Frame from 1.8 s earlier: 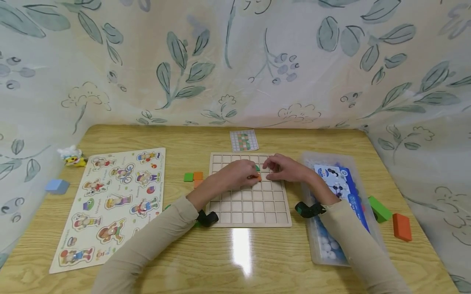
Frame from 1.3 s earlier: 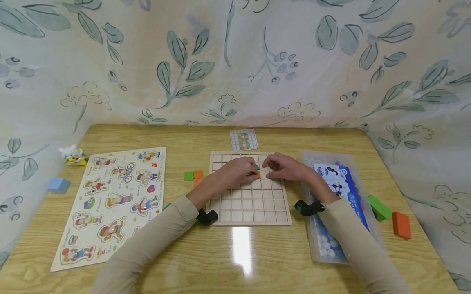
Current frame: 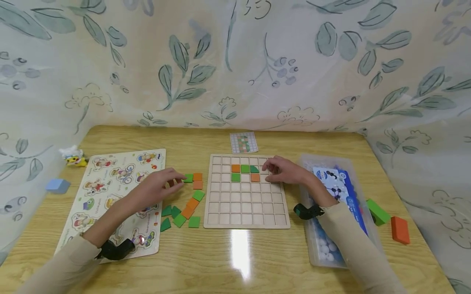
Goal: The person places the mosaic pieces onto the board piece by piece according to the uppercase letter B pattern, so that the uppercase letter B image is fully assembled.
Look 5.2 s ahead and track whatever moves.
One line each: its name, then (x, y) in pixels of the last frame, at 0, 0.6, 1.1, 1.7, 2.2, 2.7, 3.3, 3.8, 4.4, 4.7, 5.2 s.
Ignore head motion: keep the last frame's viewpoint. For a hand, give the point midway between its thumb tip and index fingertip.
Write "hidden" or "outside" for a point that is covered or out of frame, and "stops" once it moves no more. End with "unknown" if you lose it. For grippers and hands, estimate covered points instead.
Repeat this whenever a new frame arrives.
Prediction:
orange square tile: (198, 185) (198, 185) (198, 185) (198, 185) (199, 185) (197, 188) (195, 190) (229, 189) (237, 190) stops
left hand: (185, 184) (194, 190) (196, 185) (196, 183) (198, 186) (197, 193) (197, 192) (230, 193) (238, 194) stops

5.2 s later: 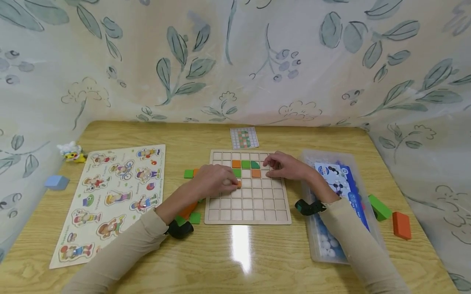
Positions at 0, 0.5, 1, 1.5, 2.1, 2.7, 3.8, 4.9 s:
left hand: (239, 189) (239, 187) (220, 170) (194, 167) (183, 185) (184, 188) (187, 199) (202, 196)

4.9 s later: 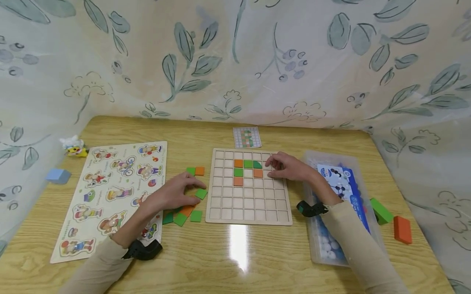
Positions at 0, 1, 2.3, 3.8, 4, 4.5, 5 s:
light green square tile: (201, 194) (201, 193) (249, 183) stops
left hand: (203, 195) (203, 196) (253, 185) (189, 182) (177, 197) (175, 204) (176, 204)

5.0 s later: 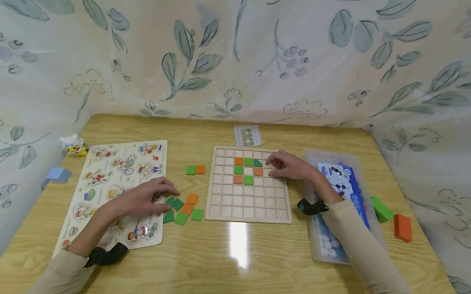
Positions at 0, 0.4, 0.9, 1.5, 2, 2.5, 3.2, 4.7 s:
dark green quarter-circle tile: (170, 202) (170, 202) (170, 202) (170, 202) (171, 202) (165, 198) (175, 183) (173, 179)
left hand: (177, 203) (175, 204) (175, 205) (175, 205) (175, 204) (169, 202) (175, 186) (177, 181)

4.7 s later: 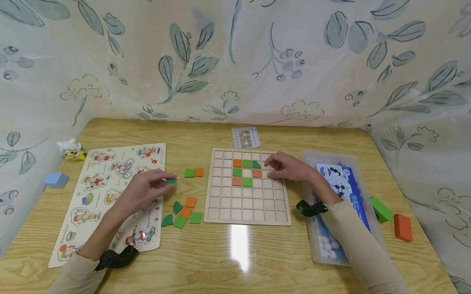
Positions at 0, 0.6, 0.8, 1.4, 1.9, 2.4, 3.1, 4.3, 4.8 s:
dark green quarter-circle tile: (171, 181) (176, 183) (177, 183) (178, 183) (189, 188) (246, 185) (256, 180) stops
left hand: (175, 184) (178, 185) (179, 185) (182, 186) (193, 192) (250, 188) (262, 185) (190, 165) (186, 158)

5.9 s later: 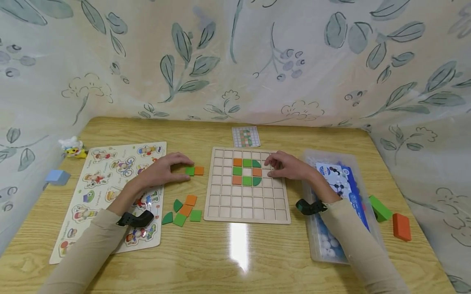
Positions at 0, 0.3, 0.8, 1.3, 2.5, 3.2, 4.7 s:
light green square tile: (190, 171) (190, 171) (190, 171) (190, 171) (214, 175) (237, 191) (237, 190)
left hand: (193, 173) (193, 174) (193, 174) (193, 174) (217, 178) (240, 195) (188, 178)

